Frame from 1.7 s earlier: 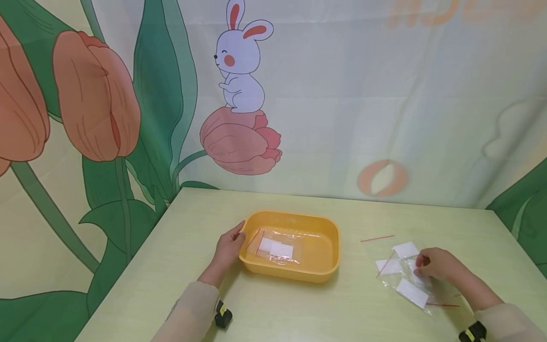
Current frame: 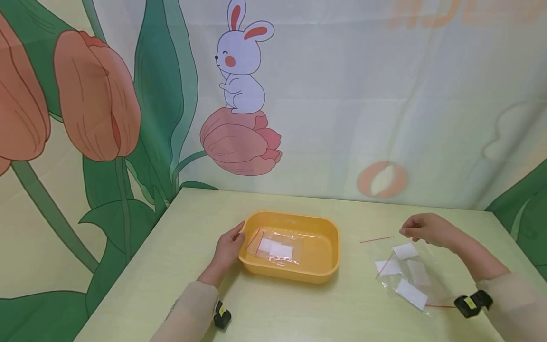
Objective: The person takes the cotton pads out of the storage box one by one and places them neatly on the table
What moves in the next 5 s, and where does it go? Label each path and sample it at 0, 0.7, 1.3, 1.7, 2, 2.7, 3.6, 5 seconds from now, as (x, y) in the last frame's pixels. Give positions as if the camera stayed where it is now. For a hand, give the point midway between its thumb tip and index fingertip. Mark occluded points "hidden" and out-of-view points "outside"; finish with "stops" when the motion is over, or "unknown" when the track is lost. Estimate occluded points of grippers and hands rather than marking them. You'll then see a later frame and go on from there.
right hand: (382, 225) (366, 211) (346, 207) (333, 205) (324, 204) (304, 203) (286, 209) (281, 222)

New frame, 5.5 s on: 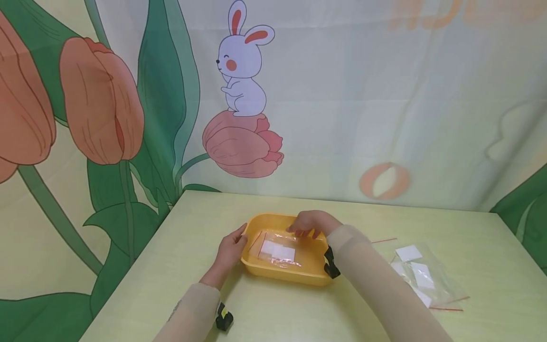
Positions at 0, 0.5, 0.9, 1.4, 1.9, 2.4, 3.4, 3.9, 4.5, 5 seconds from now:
clear zip bag with white cotton pad: (284, 253) (281, 256) (280, 259) (277, 260) (278, 259) (279, 252) (291, 238) (298, 238) (311, 239) (325, 238)
right hand: (283, 227) (283, 231) (283, 235) (280, 237) (279, 235) (278, 229) (290, 217) (297, 216) (309, 218) (324, 219)

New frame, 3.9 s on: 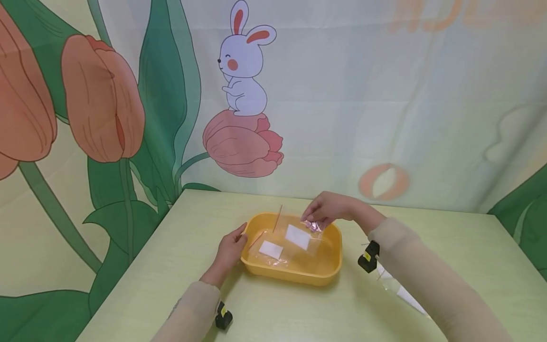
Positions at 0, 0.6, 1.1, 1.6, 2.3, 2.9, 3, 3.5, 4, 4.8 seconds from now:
clear zip bag with white cotton pad: (297, 237) (310, 239) (324, 238) (341, 232) (362, 233) (373, 242) (375, 244) (382, 252) (385, 255) (388, 257)
right hand: (296, 215) (309, 218) (323, 219) (341, 215) (360, 219) (371, 228) (371, 230) (376, 237) (379, 242) (387, 243)

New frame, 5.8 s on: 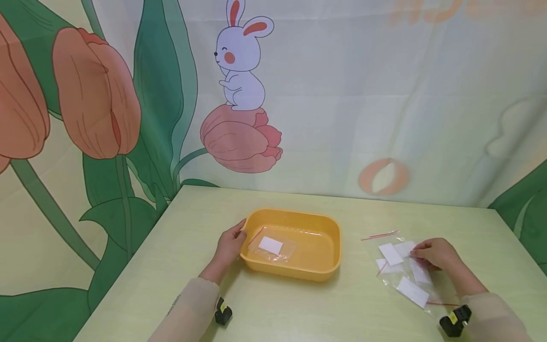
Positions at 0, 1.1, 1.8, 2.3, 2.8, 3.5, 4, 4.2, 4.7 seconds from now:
right hand: (393, 244) (392, 229) (380, 219) (367, 215) (344, 214) (327, 210) (316, 208) (312, 206) (301, 207)

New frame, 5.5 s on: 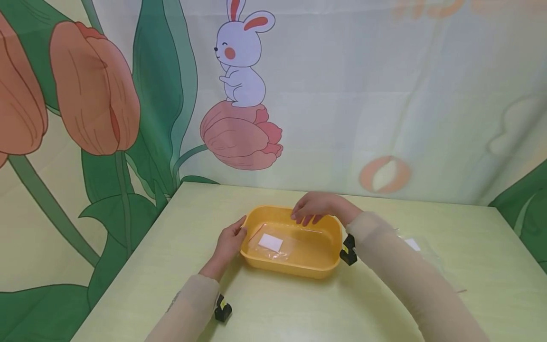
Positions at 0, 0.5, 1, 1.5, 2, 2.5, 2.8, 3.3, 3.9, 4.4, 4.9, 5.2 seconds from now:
clear zip bag with white cotton pad: (270, 242) (270, 242) (270, 242) (270, 242) (270, 242) (270, 246) (270, 246) (270, 244) (274, 239) (275, 231) stops
right hand: (285, 213) (280, 215) (279, 220) (281, 224) (278, 226) (274, 230) (272, 232) (269, 230) (274, 221) (275, 214) stops

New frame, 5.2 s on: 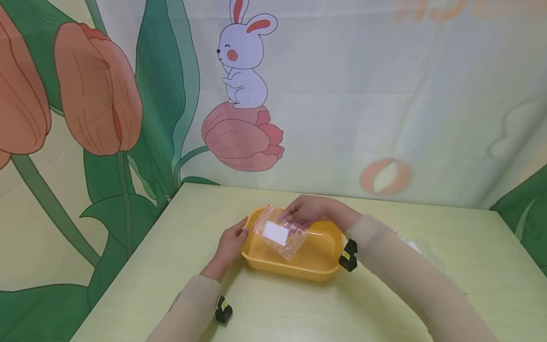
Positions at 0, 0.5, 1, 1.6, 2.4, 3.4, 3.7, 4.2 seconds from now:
clear zip bag with white cotton pad: (276, 233) (283, 232) (295, 229) (311, 231) (333, 235) (363, 245) (373, 249) (383, 256)
right hand: (278, 216) (285, 216) (296, 214) (310, 217) (331, 224) (358, 233) (364, 238) (376, 245)

